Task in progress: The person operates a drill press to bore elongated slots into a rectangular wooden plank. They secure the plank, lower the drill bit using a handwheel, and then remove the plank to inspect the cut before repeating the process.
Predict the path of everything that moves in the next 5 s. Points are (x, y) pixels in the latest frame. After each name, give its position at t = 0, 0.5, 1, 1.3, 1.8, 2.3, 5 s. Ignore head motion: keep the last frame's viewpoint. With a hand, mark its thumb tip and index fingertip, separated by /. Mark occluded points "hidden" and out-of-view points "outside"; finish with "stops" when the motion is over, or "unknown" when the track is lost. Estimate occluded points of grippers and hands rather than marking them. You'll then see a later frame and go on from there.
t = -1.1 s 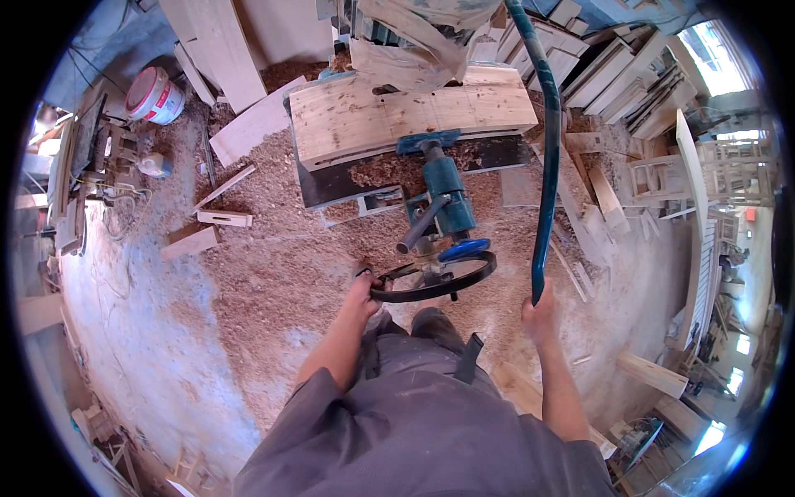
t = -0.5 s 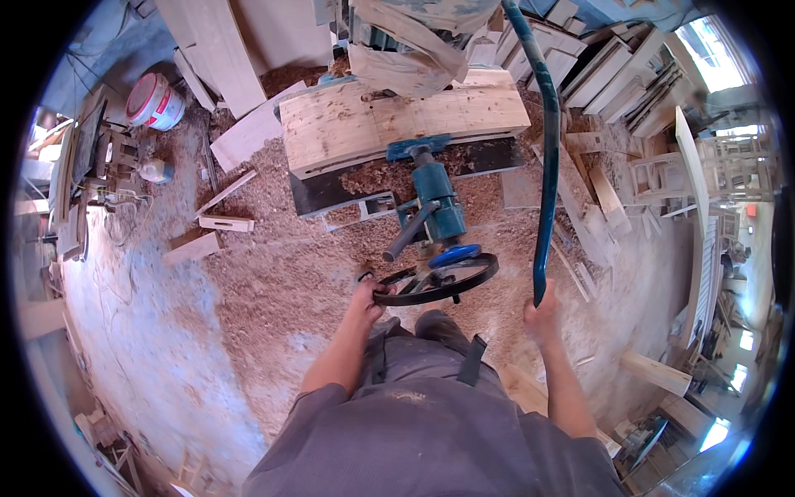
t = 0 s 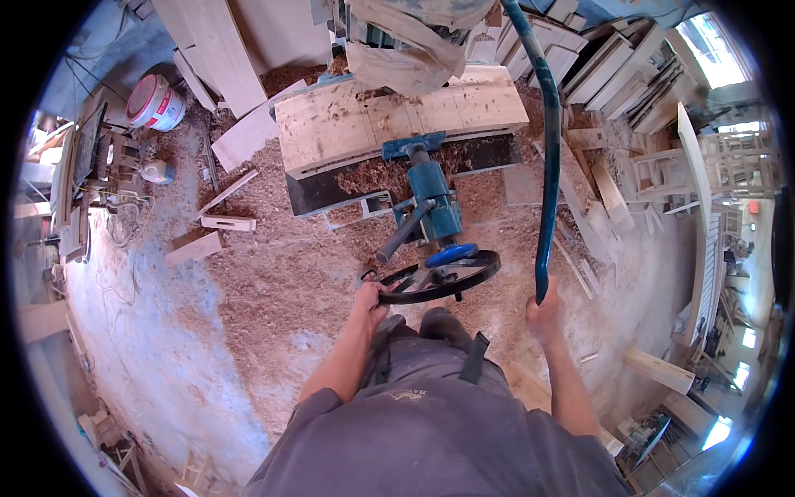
black handwheel: (439, 276) (441, 274) (441, 276) (439, 278) (430, 279) (421, 279) (451, 274)
long teal lever handle: (551, 139) (556, 142) (555, 144) (551, 145) (540, 145) (538, 142) (723, 171)
right hand: (537, 296)/(543, 278) (540, 295)/(545, 279) (540, 296)/(544, 281) (539, 296)/(543, 281) (523, 302)/(529, 286) (516, 303)/(521, 288) (756, 338)/(766, 309)

